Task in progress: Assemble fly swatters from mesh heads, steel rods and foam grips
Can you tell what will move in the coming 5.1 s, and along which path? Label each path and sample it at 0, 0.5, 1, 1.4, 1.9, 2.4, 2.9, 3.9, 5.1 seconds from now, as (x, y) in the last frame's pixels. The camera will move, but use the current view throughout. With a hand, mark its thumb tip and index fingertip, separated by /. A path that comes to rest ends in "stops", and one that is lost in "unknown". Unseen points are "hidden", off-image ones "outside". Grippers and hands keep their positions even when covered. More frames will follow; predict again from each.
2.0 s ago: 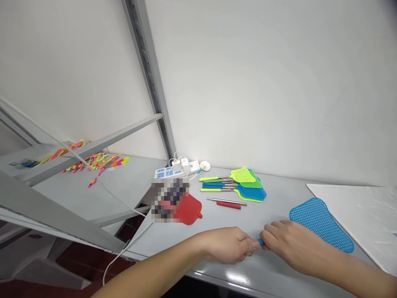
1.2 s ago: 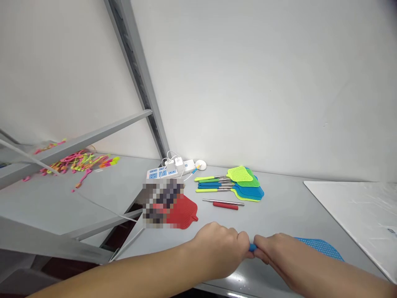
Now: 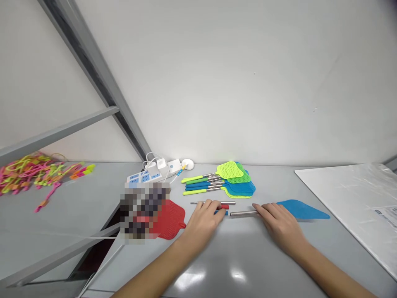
blue mesh swatter head: (300, 209) (293, 206) (300, 208) (305, 221) (278, 232) (262, 238) (294, 222) (266, 230) (260, 241)
blue foam grip: (218, 213) (218, 211) (219, 219) (216, 221) stops
steel rod: (248, 213) (245, 214) (248, 212) (247, 217) (221, 231) (192, 232) (204, 232) (200, 205) (211, 209)
left hand: (216, 216)/(225, 211) (221, 214)/(222, 205) (226, 223)/(224, 208) (243, 231)/(243, 213) (219, 235)/(213, 228) (206, 238)/(219, 232) (204, 239)/(198, 253) (173, 188)/(182, 197) (225, 236)/(223, 214)
right hand: (265, 215)/(254, 207) (260, 214)/(251, 208) (261, 211)/(254, 205) (254, 224)/(246, 227) (270, 213)/(268, 190) (255, 222)/(252, 206) (304, 232)/(295, 234) (277, 247)/(266, 234) (222, 204)/(220, 206)

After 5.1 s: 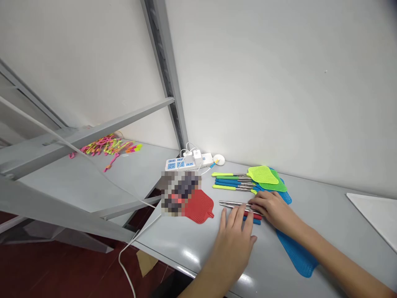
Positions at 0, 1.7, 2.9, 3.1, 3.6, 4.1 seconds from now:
blue mesh swatter head: (298, 253) (309, 244) (208, 213) (209, 213) (200, 209) (203, 204)
left hand: (255, 236)/(255, 214) (221, 237)/(215, 216) (206, 232)/(208, 218) (208, 231)/(207, 217) (203, 225)/(202, 211) (206, 219)/(204, 207)
right hand: (253, 204)/(249, 205) (316, 246)/(317, 238) (224, 230)/(226, 222) (223, 226)/(225, 224) (214, 216)/(215, 217) (247, 182)/(247, 185)

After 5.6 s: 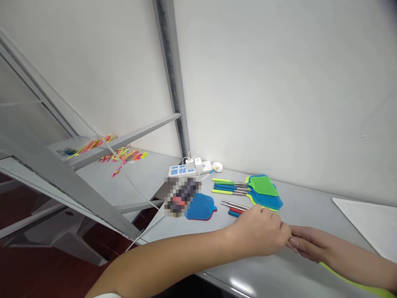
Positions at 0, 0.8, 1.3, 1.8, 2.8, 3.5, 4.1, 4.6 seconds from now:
yellow mesh swatter head: (354, 281) outside (355, 241) (345, 236) (349, 239) (311, 231) (293, 243) (376, 247)
yellow foam grip: hidden (236, 225) (253, 228) (245, 218) (245, 221) (242, 219) stops
steel rod: hidden (309, 214) (283, 225) (281, 228) (279, 233) (253, 232) (222, 238) (234, 210)
left hand: (279, 232)/(276, 232) (238, 227)/(237, 240) (247, 226)/(254, 227) (244, 219)/(246, 220) (250, 229)/(249, 218) (245, 235)/(245, 234) (254, 245)/(251, 253) (234, 212)/(229, 227)
right hand: (291, 244)/(292, 250) (336, 220)/(318, 217) (306, 235)/(293, 224) (301, 234)/(290, 227) (306, 242)/(290, 230) (323, 228)/(328, 204) (292, 241)/(293, 239) (385, 253)/(391, 265)

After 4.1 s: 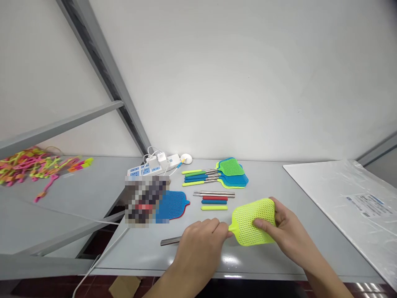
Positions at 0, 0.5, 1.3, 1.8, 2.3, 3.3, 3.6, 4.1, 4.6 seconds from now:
yellow mesh swatter head: (254, 222) (311, 202) (251, 220) (234, 213) (234, 213) (245, 225) (245, 226) (242, 233) (151, 216)
steel rod: (192, 237) (199, 206) (186, 216) (208, 200) (212, 188) (215, 192) stops
left hand: (225, 231)/(223, 239) (200, 208)/(197, 224) (155, 200)/(164, 211) (183, 198)/(195, 192) (254, 248)/(257, 243) (219, 240)/(221, 230) (222, 231)/(222, 230) (247, 256)/(249, 265) (163, 239)/(167, 228)
right hand: (255, 217)/(256, 214) (316, 205)/(320, 213) (255, 210)/(258, 199) (216, 202)/(214, 205) (218, 187)/(216, 189) (247, 244)/(248, 216) (248, 240)/(248, 218) (246, 245)/(257, 225) (173, 206)/(180, 200)

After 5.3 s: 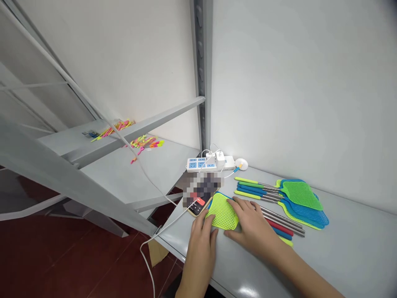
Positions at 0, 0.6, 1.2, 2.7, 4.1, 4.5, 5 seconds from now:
green mesh swatter head: (301, 195) (301, 195) (301, 195) (301, 195) outside outside outside
green foam grip: hidden hidden hidden hidden (331, 208) (301, 260) (270, 263)
left hand: (212, 229)/(216, 216) (217, 232)/(218, 219) (261, 213)/(260, 200) (279, 219)/(277, 214) (318, 207)/(314, 208) (317, 291)/(299, 284) (281, 271)/(273, 281)
right hand: (228, 229)/(227, 201) (225, 231)/(227, 200) (308, 247)/(307, 226) (310, 239)/(305, 224) unknown

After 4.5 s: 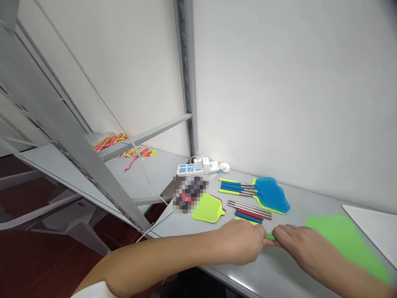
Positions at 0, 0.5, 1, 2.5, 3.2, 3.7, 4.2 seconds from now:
green mesh swatter head: (344, 242) outside (364, 257) (310, 214) (288, 214) (267, 236) (241, 265)
green foam grip: (268, 238) (246, 243) (249, 227) (253, 227) (253, 227) (253, 227) hidden
steel rod: hidden (325, 230) (293, 246) (243, 221) (229, 206) (252, 223) (207, 261)
left hand: (269, 247)/(259, 247) (248, 240)/(244, 252) (252, 227)/(253, 226) (239, 227)/(236, 232) (246, 211)/(252, 216) (256, 222)/(251, 240) (215, 240)/(218, 232)
right hand: (280, 242)/(282, 251) (325, 238)/(317, 234) (317, 250)/(303, 239) (302, 211)/(311, 191) (289, 210)/(280, 198) unknown

